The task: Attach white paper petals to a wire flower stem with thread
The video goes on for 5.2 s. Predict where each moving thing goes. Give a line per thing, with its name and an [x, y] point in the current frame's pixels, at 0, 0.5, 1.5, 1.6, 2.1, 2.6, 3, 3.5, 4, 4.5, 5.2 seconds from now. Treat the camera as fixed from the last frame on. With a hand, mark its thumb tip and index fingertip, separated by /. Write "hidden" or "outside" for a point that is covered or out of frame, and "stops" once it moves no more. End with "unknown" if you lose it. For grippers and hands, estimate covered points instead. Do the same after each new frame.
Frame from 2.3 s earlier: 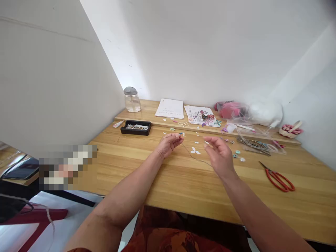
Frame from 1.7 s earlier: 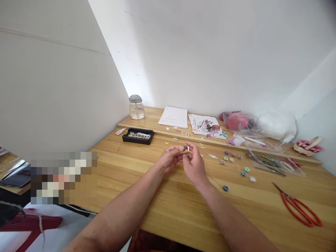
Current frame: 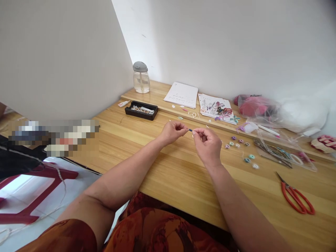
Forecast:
wire flower stem with blue and white petals: [191, 131] [198, 147] [193, 135] [194, 138] [199, 147] [201, 146] [200, 143] [201, 145] [195, 133] [194, 133] [200, 143]
left hand: [190, 130]/[186, 132] [197, 145]/[194, 145] [192, 134]/[189, 135] [192, 136]/[190, 137] [195, 146]/[195, 146] [198, 145]/[195, 145] [198, 142]/[194, 142] [199, 143]/[195, 143] [193, 132]/[189, 133] [191, 134]/[189, 134] [200, 142]/[198, 143]
right hand: [195, 132]/[193, 133] [197, 138]/[197, 139] [195, 142]/[196, 144] [198, 141]/[198, 142] [200, 139]/[200, 139] [199, 139]/[199, 140] [200, 138]/[201, 139] [198, 139]/[200, 141] [193, 142]/[196, 146] [191, 142]/[193, 146] [201, 138]/[202, 139]

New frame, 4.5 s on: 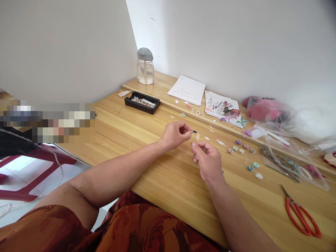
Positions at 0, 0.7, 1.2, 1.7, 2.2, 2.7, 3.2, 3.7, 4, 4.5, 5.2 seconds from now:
wire flower stem with blue and white petals: [196, 133] [201, 144] [202, 144] [202, 144] [201, 145] [201, 145] [203, 145] [200, 145] [200, 147] [200, 148] [198, 146]
left hand: [192, 133]/[190, 133] [202, 144]/[199, 144] [202, 143]/[198, 143] [200, 146]/[198, 142] [196, 143]/[198, 141] [196, 142]/[197, 141] [200, 144]/[197, 144] [201, 144]/[198, 144] [198, 144]/[195, 146] [199, 144]/[195, 147] [196, 142]/[193, 143]
right hand: [192, 142]/[193, 146] [203, 139]/[204, 140] [203, 139]/[204, 140] [203, 138]/[205, 139] [202, 138]/[203, 140] [201, 138]/[203, 140] [204, 138]/[206, 140] [201, 139]/[202, 141] [199, 140]/[201, 141] [199, 140]/[201, 141] [197, 142]/[199, 145]

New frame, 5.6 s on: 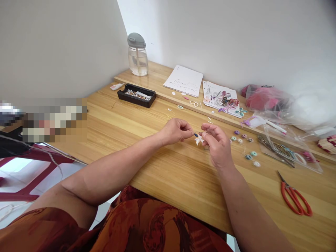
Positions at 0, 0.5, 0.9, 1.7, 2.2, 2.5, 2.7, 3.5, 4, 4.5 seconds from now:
right hand: [202, 133]/[202, 126] [203, 136]/[201, 127] [201, 136]/[201, 126] [201, 133]/[200, 128] [197, 137]/[200, 127] [200, 139]/[200, 141] [201, 135]/[197, 140] [197, 134]/[197, 137] [193, 136]/[195, 140] [196, 135]/[197, 140]

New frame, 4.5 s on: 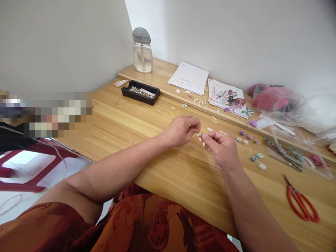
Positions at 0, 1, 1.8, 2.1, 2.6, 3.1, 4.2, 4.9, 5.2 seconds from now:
left hand: [195, 130]/[197, 133] [203, 133]/[201, 133] [207, 134]/[201, 134] [205, 132]/[199, 134] [206, 133]/[200, 135] [204, 131]/[199, 133] [194, 128]/[197, 132] stops
right hand: [201, 135]/[202, 139] [206, 132]/[207, 136] [206, 132]/[206, 135] [205, 132]/[204, 134] [205, 132]/[206, 134] [208, 130]/[206, 133] [200, 135]/[202, 139] [199, 134]/[200, 136] [198, 137]/[202, 141]

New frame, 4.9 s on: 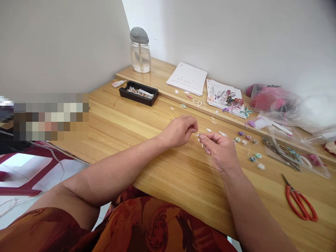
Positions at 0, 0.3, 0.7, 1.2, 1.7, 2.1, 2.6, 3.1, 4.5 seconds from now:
left hand: [192, 129]/[196, 132] [192, 129]/[196, 133] [194, 132]/[196, 134] [201, 135]/[198, 136] [202, 129]/[198, 132] [200, 135]/[201, 136] [198, 124]/[199, 130] [201, 132]/[201, 135] [204, 131]/[201, 133]
right hand: [199, 135]/[199, 137] [197, 139]/[201, 142] [202, 136]/[204, 140] [204, 134]/[206, 138] stops

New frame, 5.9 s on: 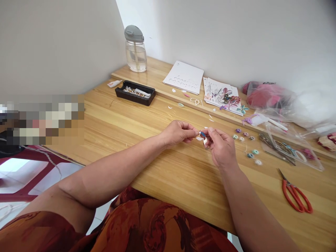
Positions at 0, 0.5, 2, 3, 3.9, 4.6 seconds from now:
wire flower stem with blue and white petals: [203, 135] [202, 135] [199, 135] [198, 123] [203, 141] [197, 126]
left hand: [201, 133]/[197, 135] [199, 133]/[195, 134] [200, 135]/[197, 136] [195, 121]/[192, 123] [202, 139]/[198, 139] [194, 125]/[189, 126]
right hand: [209, 128]/[202, 132] [208, 129]/[202, 131] [200, 134]/[201, 136] [194, 136]/[195, 142] [205, 130]/[205, 131] [200, 136]/[200, 136]

